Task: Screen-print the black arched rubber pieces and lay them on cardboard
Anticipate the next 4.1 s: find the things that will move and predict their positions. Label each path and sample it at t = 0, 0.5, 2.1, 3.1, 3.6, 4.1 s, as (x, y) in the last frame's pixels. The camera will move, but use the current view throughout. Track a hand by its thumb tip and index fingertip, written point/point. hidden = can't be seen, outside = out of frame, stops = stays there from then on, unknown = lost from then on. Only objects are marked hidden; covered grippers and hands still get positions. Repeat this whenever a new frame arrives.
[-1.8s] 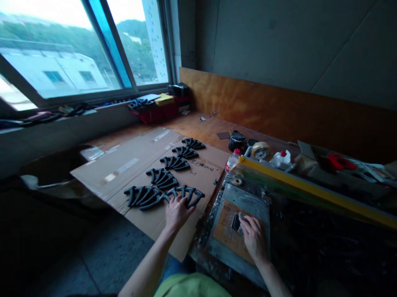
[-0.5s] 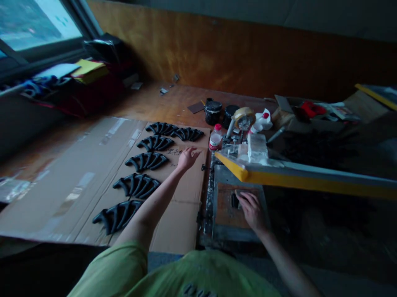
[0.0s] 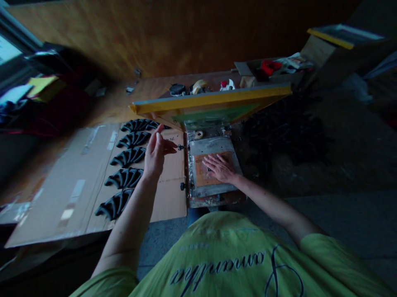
yellow-edged screen printing frame: (212, 111) (218, 164) (219, 125) (215, 102) (219, 135) hidden
small clear squeegee: (203, 109) (203, 109) (203, 109) (203, 109) (203, 109) (206, 152)
black arched rubber piece: (210, 168) hidden (216, 165) (170, 175) (170, 178) (170, 178)
left hand: (161, 134)/(167, 128) (182, 164)/(185, 162) (160, 133)/(173, 131) (178, 174)/(173, 180) (156, 137)/(173, 138) unknown
right hand: (208, 174)/(203, 164) (241, 142)/(237, 138) (227, 146)/(231, 147) (244, 159)/(242, 155) (224, 159)/(219, 158) (211, 156)/(211, 152)

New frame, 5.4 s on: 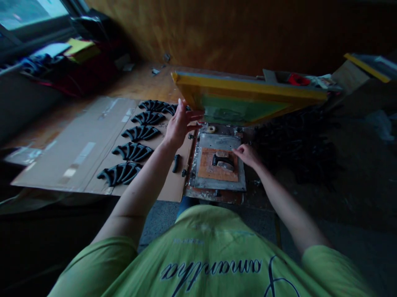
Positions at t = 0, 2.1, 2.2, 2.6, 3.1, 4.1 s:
yellow-edged screen printing frame: (239, 99) hidden hidden (218, 159) (218, 159) (238, 98)
small clear squeegee: hidden (222, 139) (221, 140) (225, 159) (221, 147) hidden
right hand: (235, 148)/(240, 151) (240, 140)/(241, 131) (226, 142)/(228, 131) (225, 166)/(221, 166) (219, 154)/(217, 147) (233, 168)/(227, 169)

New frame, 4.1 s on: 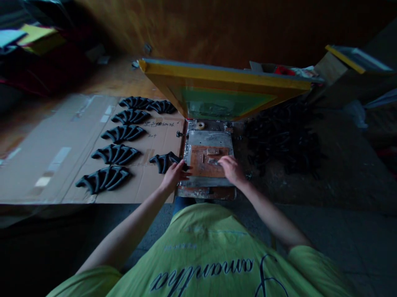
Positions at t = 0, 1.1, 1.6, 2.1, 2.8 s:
yellow-edged screen printing frame: (220, 91) (220, 91) (223, 93) (215, 130) (209, 156)
small clear squeegee: hidden hidden hidden (211, 136) (209, 155)
black arched rubber piece: (179, 162) (142, 170) stops
left hand: (185, 160)/(185, 166) (162, 145)/(161, 154) (156, 87)/(175, 94) unknown
right hand: (224, 165)/(218, 166) (242, 160)/(245, 155) (211, 157)/(206, 156) (220, 137)/(222, 124) (213, 159)/(209, 160)

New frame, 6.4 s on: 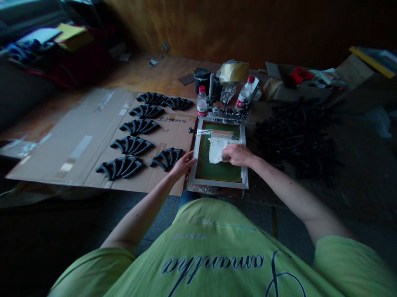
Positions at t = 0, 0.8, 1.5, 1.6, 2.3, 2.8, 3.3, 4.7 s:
yellow-edged screen printing frame: (219, 153) (231, 136) (251, 85) (251, 85) (251, 85) (251, 85) (251, 85) (226, 150)
small clear squeegee: (225, 153) (231, 117) stops
black arched rubber piece: hidden (223, 157) (196, 163) (182, 166) (154, 166) hidden hidden hidden
bunch of black arched rubber pieces: (168, 158) (168, 158) (168, 158) (168, 158) (166, 159) (164, 159) (166, 126) (175, 115)
black arched rubber piece: hidden hidden hidden hidden (265, 158) (222, 154) (222, 153) hidden
left hand: (197, 159)/(194, 152) (183, 118)/(194, 126) (200, 159)/(202, 166) (181, 159)/(185, 165) (166, 166)/(160, 166) (179, 161)/(171, 160) (180, 135)/(174, 129) (193, 138)/(196, 140)
right hand: (225, 158)/(223, 159) (254, 118)/(254, 118) (218, 165)/(216, 165) (238, 161)/(236, 160) (267, 157)/(267, 153) (227, 155)/(228, 156) (226, 156)/(226, 153) unknown

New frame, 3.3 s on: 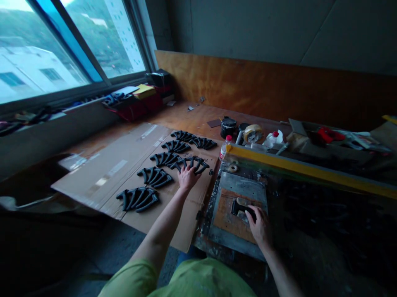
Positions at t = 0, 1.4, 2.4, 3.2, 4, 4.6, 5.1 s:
yellow-edged screen printing frame: (307, 172) (254, 218) (239, 208) (239, 207) (269, 150) (264, 147) (264, 147)
small clear squeegee: (271, 201) (271, 201) (249, 207) (246, 214) hidden hidden hidden
bunch of black arched rubber pieces: (190, 164) (207, 169) stops
black arched rubber piece: (243, 209) hidden hidden hidden (246, 213) (225, 210) (204, 208)
left hand: (200, 175)/(196, 168) (217, 191)/(219, 190) (215, 205)/(213, 197) (216, 206)/(214, 197) (218, 156)/(226, 155) unknown

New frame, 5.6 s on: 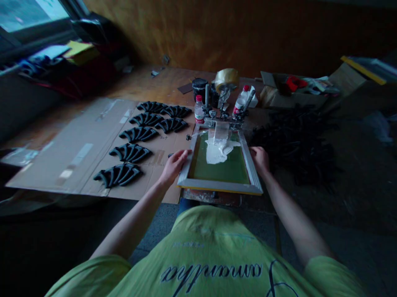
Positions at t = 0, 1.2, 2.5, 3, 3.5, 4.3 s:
yellow-edged screen printing frame: (220, 158) (217, 162) (233, 100) (233, 100) (222, 152) (216, 160)
small clear squeegee: (221, 133) (218, 141) hidden hidden (221, 126) (219, 156)
black arched rubber piece: hidden hidden (160, 160) (168, 162) stops
left hand: (188, 152)/(192, 152) (194, 164)/(191, 157) (171, 159)/(169, 164) unknown
right hand: (245, 152)/(239, 145) (217, 146)/(216, 136) (262, 168)/(257, 167) (226, 161)/(221, 156) unknown

